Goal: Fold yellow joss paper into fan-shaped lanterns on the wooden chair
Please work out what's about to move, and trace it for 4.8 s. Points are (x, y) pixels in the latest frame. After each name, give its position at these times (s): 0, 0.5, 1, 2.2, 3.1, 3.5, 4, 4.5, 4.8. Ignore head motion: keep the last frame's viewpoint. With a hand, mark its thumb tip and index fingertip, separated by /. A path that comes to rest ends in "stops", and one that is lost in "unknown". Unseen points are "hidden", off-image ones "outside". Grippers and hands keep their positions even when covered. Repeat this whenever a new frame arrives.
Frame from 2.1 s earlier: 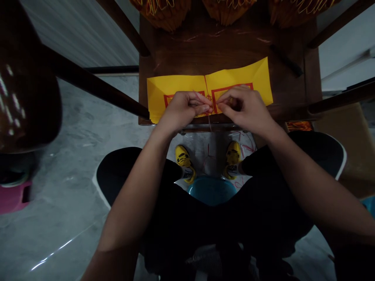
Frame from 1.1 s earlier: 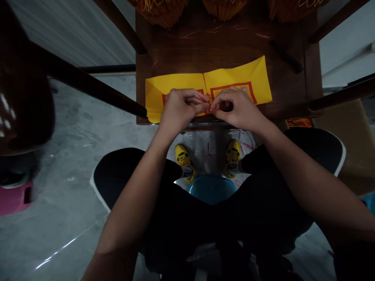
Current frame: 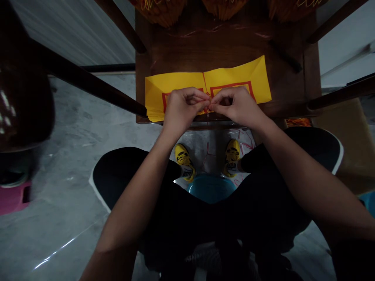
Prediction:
thin red string: (209, 104) (210, 104) (210, 103) (212, 104) (211, 111) stops
left hand: (212, 104)/(209, 101) (212, 104)/(209, 101) (212, 104)/(209, 101) (208, 107)/(210, 106) (202, 117)/(204, 118) (202, 119)/(203, 119) stops
right hand: (203, 108)/(211, 109) (208, 108)/(212, 109) (205, 108)/(211, 109) (213, 104)/(221, 105) (220, 105)/(231, 102) (224, 106)/(235, 101) (226, 101)/(227, 92) (214, 112)/(217, 106) (215, 110)/(221, 106)

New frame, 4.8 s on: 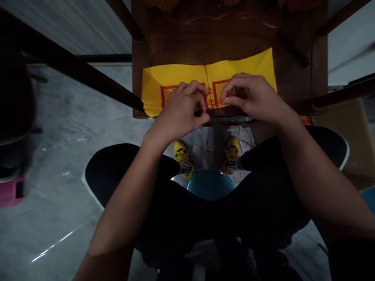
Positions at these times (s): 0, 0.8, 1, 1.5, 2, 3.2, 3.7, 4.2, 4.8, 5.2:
yellow joss paper stack: (209, 85) (208, 85) (208, 86) (206, 85) (207, 85) (208, 88) (207, 87) (206, 88) (201, 91) (200, 90)
thin red string: (212, 107) (212, 108) (211, 109) (210, 108) (210, 107) (208, 112) (208, 110) (206, 105) (202, 100) (202, 101)
left hand: (203, 116)/(203, 116) (203, 117)/(203, 116) (202, 117)/(201, 117) (201, 115)/(200, 116) (198, 114)/(201, 114) (196, 114)/(202, 109) (193, 112)/(200, 109) (186, 108)/(190, 113) (176, 127)/(172, 88) (178, 125)/(168, 84)
right hand: (217, 105)/(224, 101) (218, 104)/(232, 109) (216, 102)/(235, 109) (221, 92)/(234, 99) (221, 106)/(222, 104) (224, 108)/(229, 111) (222, 109)/(229, 113) (219, 109)/(228, 112) (211, 103)/(224, 110) (211, 103)/(224, 110)

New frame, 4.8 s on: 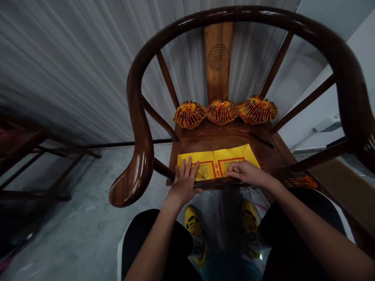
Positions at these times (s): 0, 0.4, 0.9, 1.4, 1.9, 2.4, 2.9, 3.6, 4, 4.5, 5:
yellow joss paper stack: (216, 165) (215, 164) (215, 163) (219, 166) (222, 165) (224, 150) (226, 151) (230, 159) (231, 164) (229, 168) (230, 170)
thin red string: (219, 175) (218, 175) (230, 161) stops
left hand: (199, 190)/(197, 163) (200, 188)/(195, 160) (202, 189)/(192, 159) (195, 182)/(199, 157) (185, 170)/(194, 166) (191, 149)/(192, 146) (218, 152)/(217, 146) (222, 146)/(211, 152) (212, 155)/(198, 160) (207, 158)/(205, 158) (211, 157)/(208, 157)
right hand: (223, 173)/(233, 177) (223, 173)/(233, 177) (230, 159)/(233, 154) (232, 163)/(234, 147) (237, 178)/(226, 161) (255, 142)/(251, 142) (253, 144)/(249, 144) (260, 139)/(263, 143) (255, 145)/(257, 145) (252, 153)/(251, 148) (251, 155)/(249, 152)

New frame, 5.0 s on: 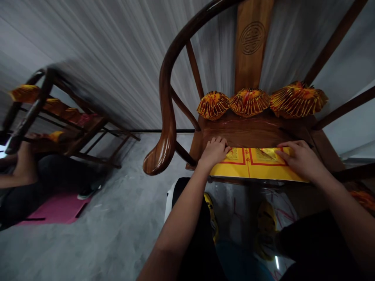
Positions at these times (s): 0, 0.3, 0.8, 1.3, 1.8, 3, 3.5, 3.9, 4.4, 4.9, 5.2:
yellow joss paper stack: (248, 163) (248, 163) (248, 163) (250, 163) (245, 162) (232, 156) (230, 153) (225, 143) (229, 138) stops
left hand: (229, 147)/(226, 147) (234, 148)/(228, 144) (247, 158)/(248, 145) (254, 183)/(255, 148) (253, 181)/(253, 147) (247, 159)/(244, 145) (242, 156)/(240, 138) (236, 146)/(237, 135) (233, 138)/(227, 130) stops
right hand: (276, 151)/(275, 148) (276, 151)/(275, 147) (272, 151)/(272, 148) (270, 151)/(269, 147) (266, 148)/(266, 144) (246, 160)/(256, 140) (244, 162)/(254, 137) (238, 163)/(248, 135) (233, 155)/(244, 133) (232, 155)/(242, 134) (230, 155)/(240, 134)

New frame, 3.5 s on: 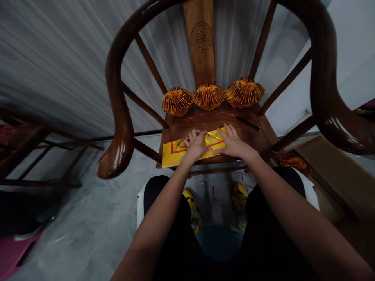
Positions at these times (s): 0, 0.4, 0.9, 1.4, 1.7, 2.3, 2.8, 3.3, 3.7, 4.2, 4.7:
yellow joss paper stack: (199, 147) (194, 139) (196, 134) (197, 135) (198, 134) (200, 135) (203, 135) (202, 138) stops
left hand: (210, 148)/(207, 132) (204, 139)/(204, 130) (200, 133)/(195, 126) (198, 134)/(194, 127) (199, 135)/(194, 128) (199, 137)/(195, 130) (201, 139)/(197, 131) (202, 140)/(197, 132) (203, 136)/(203, 130) (200, 138)/(206, 128) (199, 138)/(209, 131)
right hand: (212, 153)/(218, 129) (206, 155)/(213, 129) (202, 148)/(210, 127) (201, 149)/(209, 128) (199, 149)/(207, 129) (195, 142)/(203, 128) (201, 146)/(208, 133) (204, 141)/(209, 134) (214, 132)/(215, 123) (221, 133)/(218, 128) (222, 133)/(215, 127)

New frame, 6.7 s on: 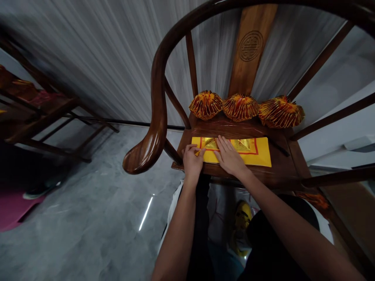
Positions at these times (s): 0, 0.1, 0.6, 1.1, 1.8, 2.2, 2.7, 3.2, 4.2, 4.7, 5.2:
left hand: (203, 149)/(202, 152) (202, 150)/(201, 152) (220, 149)/(225, 140) (226, 150)/(222, 139) (228, 150)/(229, 143) (250, 166)/(243, 145) (206, 142)/(201, 142) (202, 153)/(208, 143) (227, 147)/(226, 139) unknown
right hand: (214, 152)/(216, 139) (214, 152)/(216, 139) (219, 153)/(215, 141) (255, 139)/(252, 138) (239, 154)/(241, 144) (242, 152)/(244, 139) (224, 143)/(219, 137) (218, 155)/(214, 144) (239, 155)/(238, 155) (241, 152)/(246, 144) (250, 144)/(247, 132)

